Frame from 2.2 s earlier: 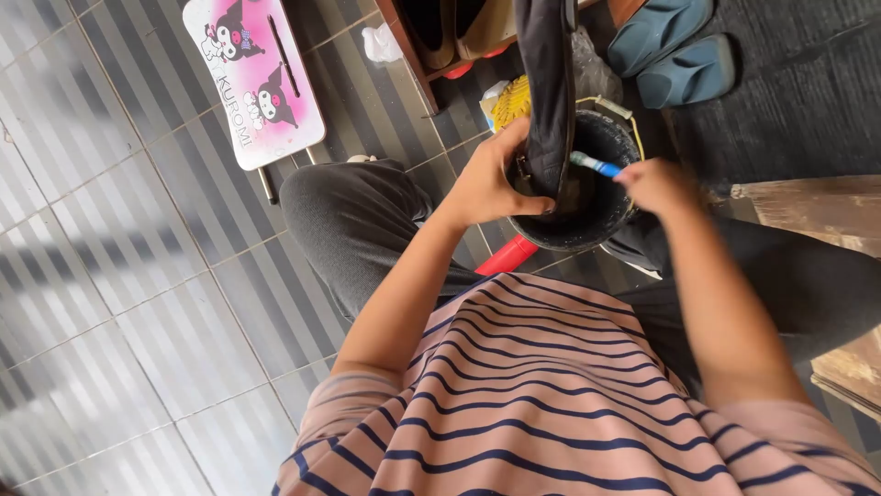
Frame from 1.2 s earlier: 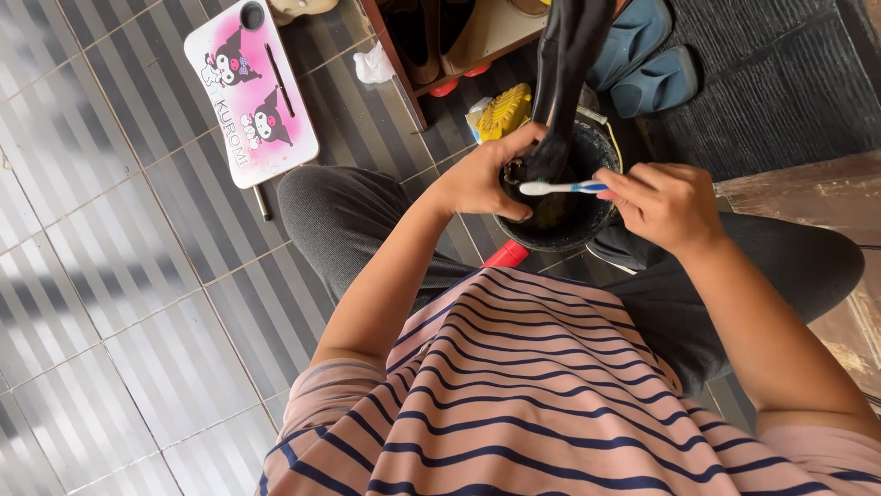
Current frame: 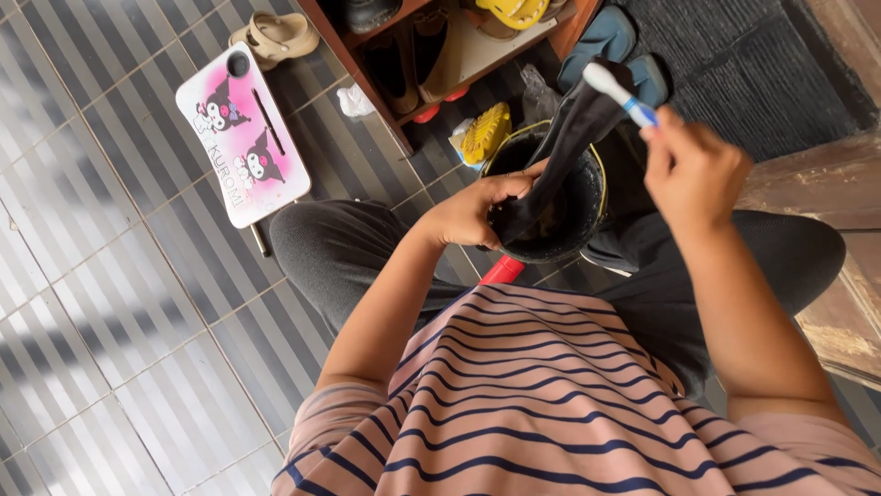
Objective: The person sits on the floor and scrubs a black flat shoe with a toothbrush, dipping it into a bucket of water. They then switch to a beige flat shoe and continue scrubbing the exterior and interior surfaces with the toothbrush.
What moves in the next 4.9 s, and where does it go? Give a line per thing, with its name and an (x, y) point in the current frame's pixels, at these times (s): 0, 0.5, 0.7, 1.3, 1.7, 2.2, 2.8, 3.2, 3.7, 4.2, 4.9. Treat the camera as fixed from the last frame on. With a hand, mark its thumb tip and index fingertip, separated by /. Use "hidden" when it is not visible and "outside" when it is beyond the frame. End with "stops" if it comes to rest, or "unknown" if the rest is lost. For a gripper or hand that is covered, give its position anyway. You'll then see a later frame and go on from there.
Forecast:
black flat shoe with gold buckle: (562, 149) (544, 131) (542, 134) (549, 124) (543, 152) (533, 164) (467, 156) (465, 144) (492, 142) (514, 154) (513, 146)
blue and white toothbrush: (633, 106) (561, 192) (603, 139) (662, 83) (590, 85) (531, 142) (551, 193) (542, 198) (569, 183) (590, 145) (550, 173)
left hand: (507, 255)/(515, 219) (489, 235)/(512, 187) (481, 238)/(508, 198) (496, 223)/(515, 205) (502, 210)/(514, 203) (515, 157)/(525, 159) (441, 145)/(456, 148) (442, 139)/(449, 131) (460, 124)/(474, 118) (501, 118)/(472, 149) (494, 113)/(513, 125)
right hand: (651, 126)/(657, 112) (580, 202)/(580, 191) (622, 156)/(626, 149) (641, 116)/(654, 117) (601, 121)/(618, 134) (533, 174)/(546, 168) (562, 212)/(564, 209) (548, 214)/(552, 209) (591, 193)/(585, 194) (611, 161)/(597, 137) (568, 188)/(565, 174)

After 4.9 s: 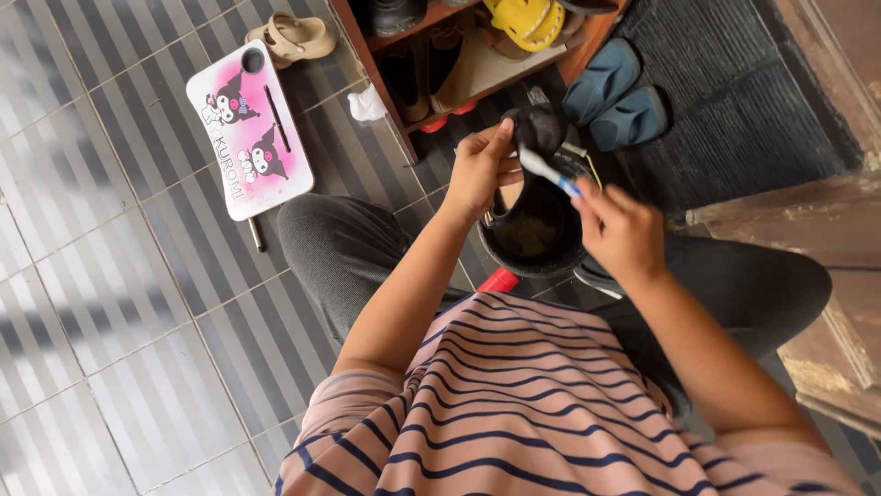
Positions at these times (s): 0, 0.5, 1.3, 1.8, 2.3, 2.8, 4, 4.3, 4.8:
black flat shoe with gold buckle: (527, 154) (538, 128) (531, 140) (554, 156) (531, 157) (487, 154) (554, 138) (559, 148) (561, 154)
blue and white toothbrush: (562, 182) (611, 143) (597, 128) (590, 143) (581, 167) (552, 220) (571, 158) (596, 158) (592, 161)
left hand: (511, 121)/(528, 135) (556, 169)/(549, 181) (576, 217)/(569, 212) (513, 186)/(509, 168) (508, 172)/(516, 147) (471, 179)/(472, 150) (537, 130)/(553, 145) (537, 143)/(551, 148) (541, 154)/(555, 149)
right hand: (578, 197)/(576, 184) (622, 166)/(629, 153) (571, 164)/(608, 163) (585, 178)/(594, 178) (558, 195)/(565, 199) (555, 240)/(559, 228) (600, 188)/(583, 177) (639, 194)/(608, 165) (628, 199)/(603, 164)

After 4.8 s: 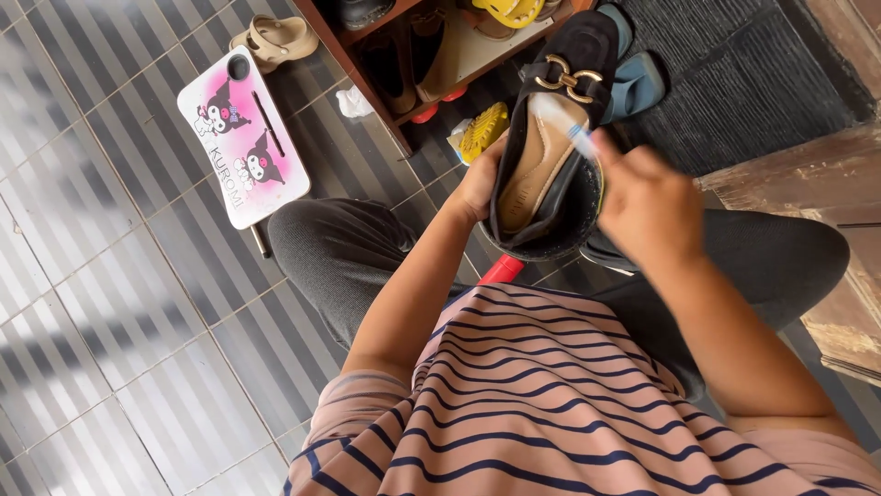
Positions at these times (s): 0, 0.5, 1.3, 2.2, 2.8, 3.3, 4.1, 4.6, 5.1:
black flat shoe with gold buckle: (548, 131) (498, 95) (492, 89) (531, 136) (495, 114) (517, 112) (544, 134) (547, 139) (549, 126)
blue and white toothbrush: (578, 136) (516, 194) (513, 179) (568, 125) (535, 174) (538, 161) (514, 213) (522, 210) (542, 198)
left hand: (527, 133)/(542, 126) (466, 113)/(494, 119) (469, 92)/(485, 83) (513, 116)/(511, 109) (470, 122)/(483, 120) (496, 113)/(504, 84) (513, 135)/(524, 121) (516, 123)/(519, 112) (512, 122)/(510, 105)
right hand: (619, 172)/(590, 138) (539, 233)/(525, 193) (564, 213)/(526, 185) (600, 166)/(581, 133) (559, 221)/(546, 181) (597, 184)/(555, 164) (581, 224)/(525, 209) (589, 198)/(529, 203) (604, 202)/(554, 189)

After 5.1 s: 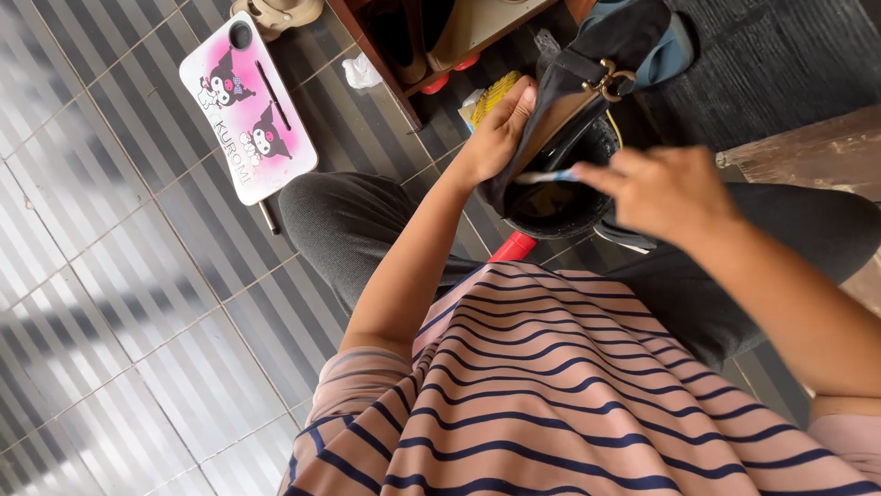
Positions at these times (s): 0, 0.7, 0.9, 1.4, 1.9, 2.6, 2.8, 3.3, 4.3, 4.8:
black flat shoe with gold buckle: (571, 99) (574, 81) (559, 82) (533, 87) (541, 119) (553, 125) (524, 113) (553, 115) (572, 109) (534, 84)
blue and white toothbrush: (562, 176) (540, 198) (567, 165) (555, 195) (600, 115) (593, 107) (570, 154) (543, 200) (541, 204) (552, 180)
left hand: (532, 94)/(530, 76) (516, 88)/(532, 94) (519, 78)/(527, 98) (490, 79)/(506, 96) (508, 108)/(523, 99) (528, 104)/(534, 130) (507, 95)/(519, 121) (506, 95)/(514, 103) (538, 104)/(552, 86) (494, 71)/(489, 56)
right hand: (627, 181)/(575, 167) (586, 227)/(550, 195) (622, 175)/(579, 161) (629, 214)/(571, 194) (640, 149)/(617, 116) (608, 157)/(606, 111) (611, 200)/(583, 160) (604, 229)/(562, 203) (599, 229)/(557, 210) (603, 203)/(600, 217)

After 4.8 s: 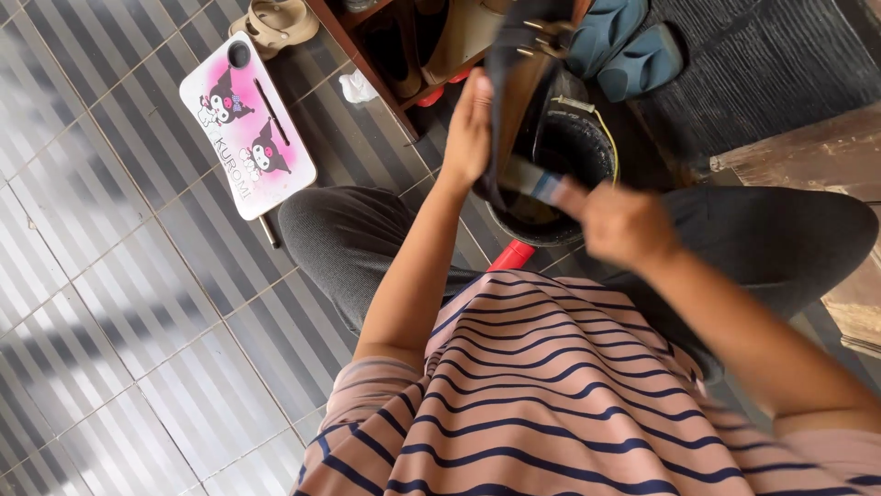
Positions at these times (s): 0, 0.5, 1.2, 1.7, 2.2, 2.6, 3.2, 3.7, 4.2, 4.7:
black flat shoe with gold buckle: (523, 94) (536, 117) (546, 141) (527, 147) (528, 185) (589, 146) outside hidden hidden hidden
blue and white toothbrush: (544, 186) (567, 173) (586, 113) (679, 72) (634, 120) (714, 95) outside outside (619, 101) (622, 177)
left hand: (483, 82)/(479, 68) (500, 103)/(513, 88) (521, 132)/(521, 122) (523, 120)/(517, 105) (520, 166)/(535, 154) (466, 100)/(473, 114) (540, 171)/(537, 140) (536, 166)/(536, 144) (529, 163)/(535, 135) (562, 167)/(538, 152)
right hand: (594, 208)/(592, 222) (626, 177)/(583, 167) (608, 157)/(598, 116) (655, 112)/(649, 104) (620, 164)/(621, 141) (692, 136)/(708, 146) outside outside (605, 105)/(580, 106) (595, 177)/(581, 176)

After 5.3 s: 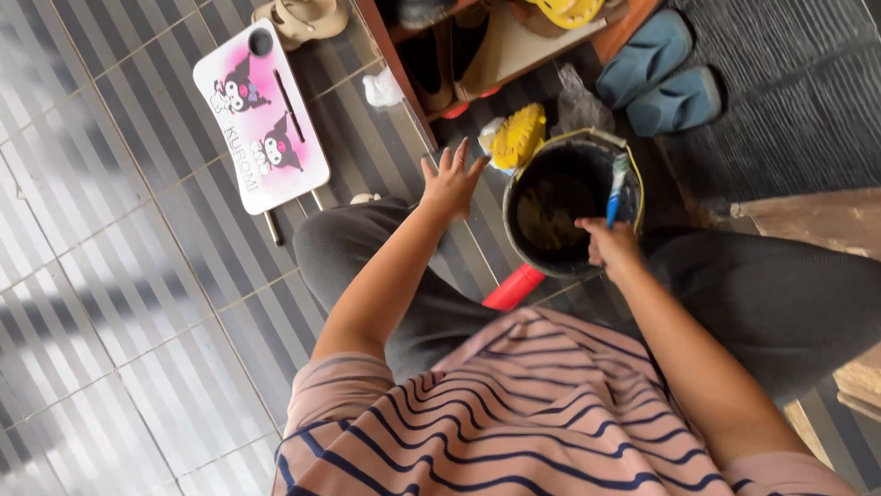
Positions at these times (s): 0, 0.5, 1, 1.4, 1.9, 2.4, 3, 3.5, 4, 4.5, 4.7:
blue and white toothbrush: (615, 193) (528, 159) (451, 92) (458, 90) (540, 157) (554, 247) (567, 210) (684, 147) (608, 207) (607, 186) (598, 199)
beige flat shoe with chain: (428, 74) (428, 74) (428, 74) (428, 74) (481, 130) (511, 162) (498, 164) (543, 173) (569, 221) (549, 180) (541, 193)
beige flat shoe with chain: (474, 55) (474, 55) (474, 55) (474, 55) (532, 111) (586, 134) (575, 160) (652, 149) hidden hidden hidden
left hand: (457, 221)/(485, 160) (503, 146)/(485, 145) (488, 189)/(482, 166) (484, 188)/(473, 169) (491, 198)/(479, 186) (516, 197)/(510, 193) (496, 199)/(493, 188) (487, 178)/(493, 171) (530, 161)/(549, 168) (563, 203)/(556, 174) (574, 201)/(547, 182)
right hand: (583, 219)/(578, 222) (531, 184)/(527, 187) (471, 111)/(452, 75) (469, 107)/(470, 89) (547, 178)/(549, 160) (566, 227)/(563, 229) (574, 214)/(571, 193) (641, 166)/(659, 152) (585, 231)/(609, 214) (578, 191)/(597, 203) (571, 208)/(594, 218)

